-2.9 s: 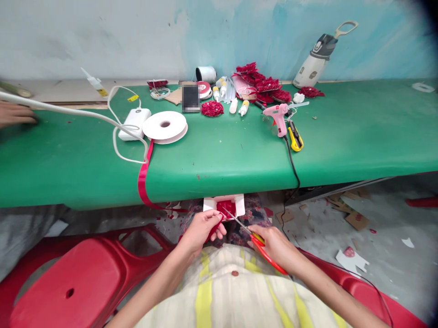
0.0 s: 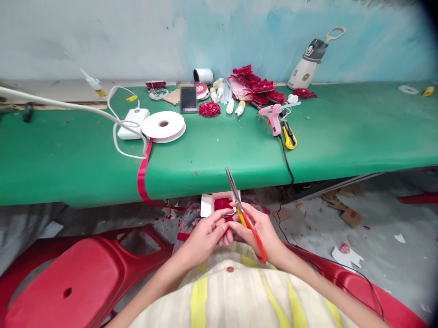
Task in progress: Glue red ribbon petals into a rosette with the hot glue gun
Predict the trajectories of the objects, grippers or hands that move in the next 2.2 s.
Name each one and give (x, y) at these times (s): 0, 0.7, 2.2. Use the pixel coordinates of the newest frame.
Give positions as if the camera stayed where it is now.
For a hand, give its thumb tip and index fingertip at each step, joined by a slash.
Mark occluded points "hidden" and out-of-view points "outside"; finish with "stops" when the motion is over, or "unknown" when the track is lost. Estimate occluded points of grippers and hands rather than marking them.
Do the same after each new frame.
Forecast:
orange-handled scissors: (244, 214) (261, 236) (251, 233)
red satin ribbon: (227, 221) (217, 210) (216, 216)
left hand: (232, 222)/(235, 213) (221, 212)/(219, 223) (224, 209)/(223, 217)
right hand: (232, 223)/(229, 207) (254, 234)/(247, 221) (248, 235)/(244, 235)

